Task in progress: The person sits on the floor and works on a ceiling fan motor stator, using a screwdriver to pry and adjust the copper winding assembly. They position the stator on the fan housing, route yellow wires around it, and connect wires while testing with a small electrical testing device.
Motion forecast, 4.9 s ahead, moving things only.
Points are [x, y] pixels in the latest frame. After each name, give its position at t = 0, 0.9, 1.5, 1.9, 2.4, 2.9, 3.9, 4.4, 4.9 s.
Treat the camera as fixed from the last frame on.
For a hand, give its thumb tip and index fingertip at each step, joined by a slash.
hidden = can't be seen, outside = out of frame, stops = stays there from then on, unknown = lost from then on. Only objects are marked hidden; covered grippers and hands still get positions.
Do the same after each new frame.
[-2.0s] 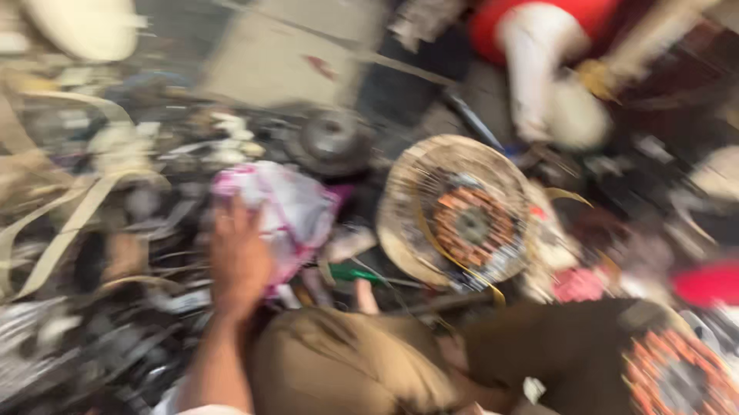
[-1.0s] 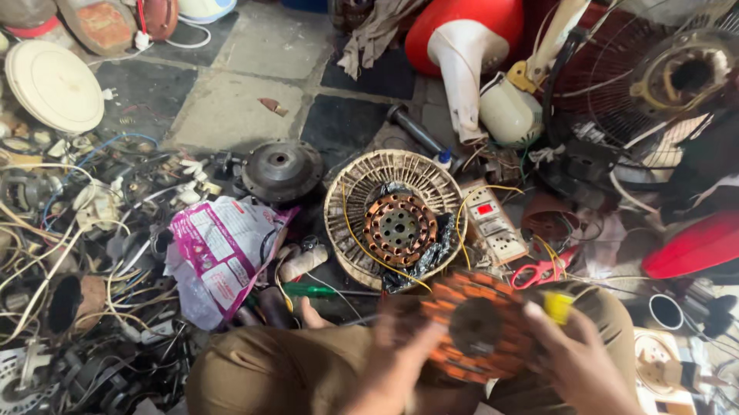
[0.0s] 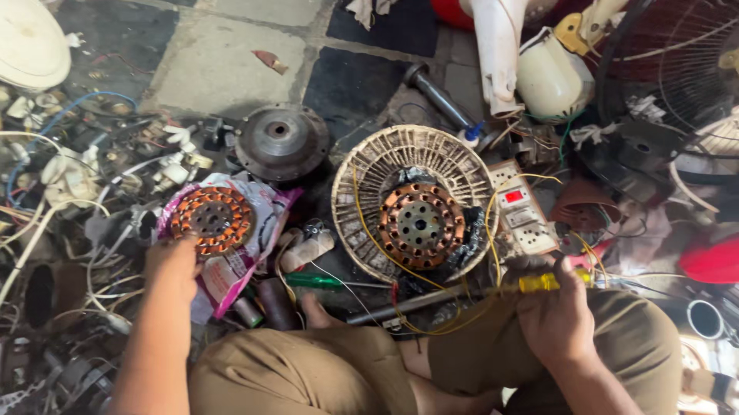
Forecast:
dark copper-wound stator: [420, 225] [415, 219] stops
yellow-handled screwdriver: [543, 282] [462, 294] [462, 296] [478, 287] [450, 242] [441, 227] [468, 220] [454, 260] [467, 258]
left hand: [198, 218]/[189, 216] [422, 240]/[410, 240] [413, 228]/[412, 222] [416, 217]/[410, 213] [409, 225]/[420, 216] [394, 225]/[395, 204] [422, 241]/[410, 233] [394, 235]/[392, 222] [403, 267]/[393, 239]
right hand: [546, 277]/[530, 273] [444, 302]/[445, 300] [444, 305]/[446, 303] [457, 291]/[457, 294] [437, 252]/[438, 228] [415, 236]/[418, 226] [443, 218]/[439, 224] [442, 262]/[450, 227] [456, 258]/[469, 246]

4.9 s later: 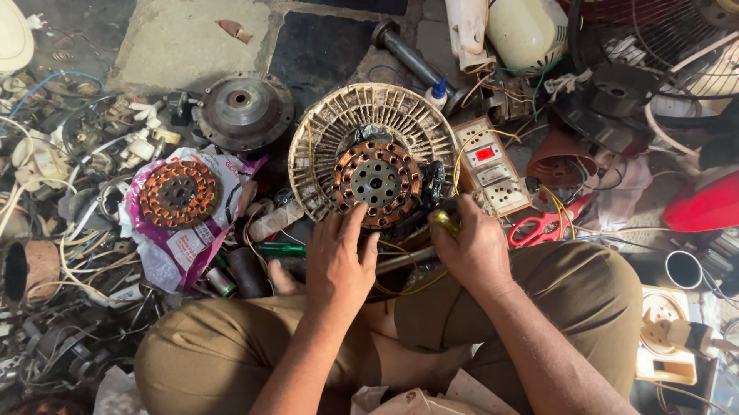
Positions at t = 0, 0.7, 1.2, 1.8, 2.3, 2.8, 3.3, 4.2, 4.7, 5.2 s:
yellow-handled screwdriver: [445, 222] [441, 225] [438, 226] [434, 227] [433, 227] [435, 225] [439, 225] [436, 257] [488, 240] [477, 247]
left hand: [376, 233]/[366, 206] [379, 216]/[370, 214] [385, 216]/[375, 215] [372, 219]/[371, 211] [375, 215]/[372, 214] [324, 208]/[325, 195] [371, 237]/[363, 232] [335, 206]/[328, 177] [374, 210]/[373, 183] [378, 178]/[373, 175]
right hand: [432, 223]/[447, 210] [429, 232]/[442, 231] [425, 234]/[438, 231] [423, 234]/[436, 234] [424, 237]/[435, 237] [428, 235]/[438, 231] [432, 238]/[442, 232] [418, 259]/[409, 248] [496, 222]/[476, 232] [473, 229]/[459, 241]

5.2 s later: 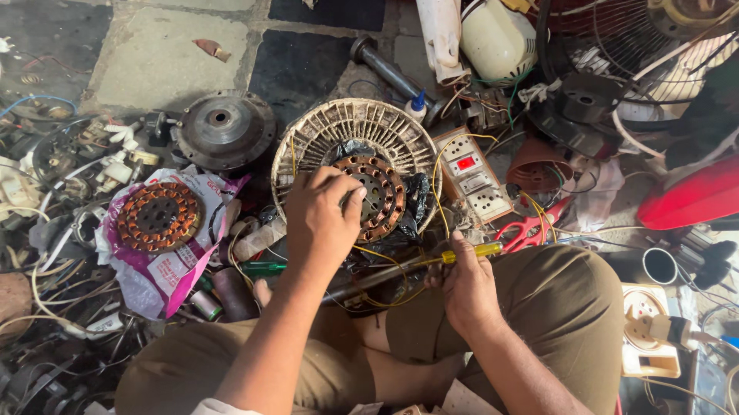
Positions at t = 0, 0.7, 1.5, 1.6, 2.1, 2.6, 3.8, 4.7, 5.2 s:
yellow-handled screwdriver: [464, 254] [467, 233] [384, 195] [387, 191] [415, 181] [509, 195] [407, 294] [473, 225] [445, 174]
left hand: [363, 191]/[358, 188] [367, 194]/[363, 195] [366, 198]/[367, 175] [371, 207]/[367, 176] [393, 205]/[382, 197] [364, 198]/[365, 187] [369, 190]/[361, 189] [379, 246]/[309, 184] [387, 249]/[318, 188]
right hand: [458, 236]/[446, 249] [441, 244]/[440, 236] [376, 210]/[386, 197] [379, 205]/[389, 193] [400, 182]/[405, 183] [476, 201]/[476, 199] [395, 315]/[402, 297] [439, 224]/[437, 223] [413, 192]/[413, 189]

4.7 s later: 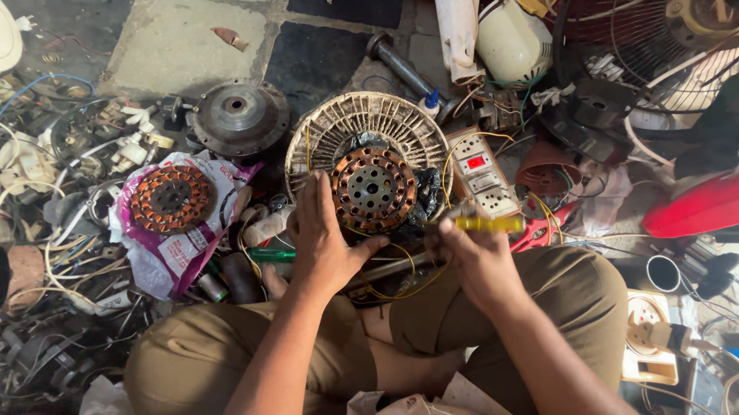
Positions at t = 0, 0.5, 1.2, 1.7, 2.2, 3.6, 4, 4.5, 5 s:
yellow-handled screwdriver: [479, 224] [454, 173] [472, 188] [450, 234] [487, 199] [451, 223] stops
left hand: [384, 241]/[319, 176] [392, 244]/[328, 180] [397, 241]/[345, 182] [393, 244]/[395, 235] [384, 239]/[323, 171] [395, 249]/[331, 176] stops
right hand: [446, 221]/[444, 221] [421, 189]/[421, 186] [433, 199]/[434, 192] [448, 227]/[446, 231] [452, 194]/[448, 191] [415, 232]/[414, 222] stops

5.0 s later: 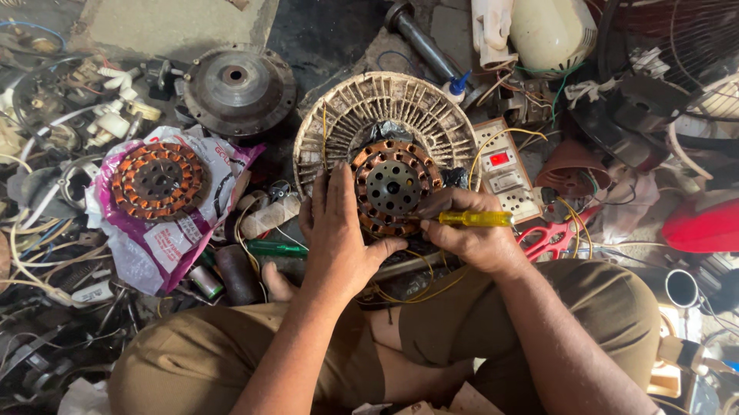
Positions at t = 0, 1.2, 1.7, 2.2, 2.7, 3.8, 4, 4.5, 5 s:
yellow-handled screwdriver: [469, 218] [476, 162] [473, 169] [480, 168] [476, 169] [466, 166] [465, 167] [474, 168] [475, 173]
left hand: [405, 246]/[341, 166] [403, 248]/[340, 167] [401, 249]/[337, 168] [402, 249]/[338, 168] [390, 243]/[388, 219] [359, 200]/[357, 194] [342, 217]/[329, 191] [378, 240]/[332, 174] [380, 241]/[334, 173]
right hand: [429, 227]/[429, 216] [444, 187]/[442, 188] [437, 194]/[439, 192] [440, 193]/[440, 192] [437, 187]/[433, 186] [427, 184]/[425, 174] [426, 184]/[424, 175] [432, 187]/[431, 186] [430, 194]/[431, 190]

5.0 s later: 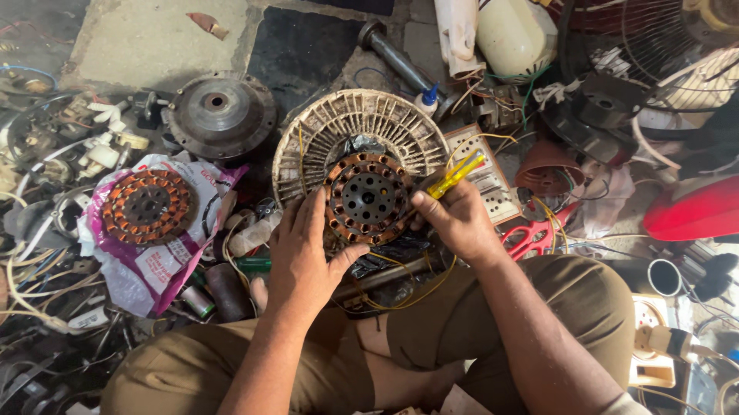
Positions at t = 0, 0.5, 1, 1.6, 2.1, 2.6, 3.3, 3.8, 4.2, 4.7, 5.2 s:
yellow-handled screwdriver: [451, 178] [437, 198] [440, 199] [467, 182] [443, 227] [378, 354] stops
yellow lead wires: [386, 258] [386, 258] [386, 258] [386, 258] [386, 258] [386, 258] [329, 287] [282, 297] [279, 284] [279, 284] [313, 307]
yellow and red test leads: [550, 219] [550, 219] [550, 219] [550, 219] [550, 219] [550, 219] [550, 219] [550, 219] [547, 222] [565, 176] [463, 195]
left hand: [368, 250]/[319, 187] [367, 253]/[318, 190] [369, 250]/[320, 187] [369, 250]/[320, 188] [270, 202]/[253, 184] [313, 190]/[293, 181] [295, 210]/[306, 212] [248, 220]/[254, 224] [243, 219]/[248, 220] [253, 216]/[260, 221] [287, 237]/[293, 236]
right hand: [413, 201]/[414, 197] [400, 221]/[404, 217] [402, 223]/[405, 217] [423, 201]/[424, 198] [423, 265]/[430, 252] [434, 231]/[459, 204] [389, 271]/[393, 260] [469, 238]/[469, 229] [536, 181]/[546, 174] [521, 200]/[530, 195] [462, 219]/[467, 207]

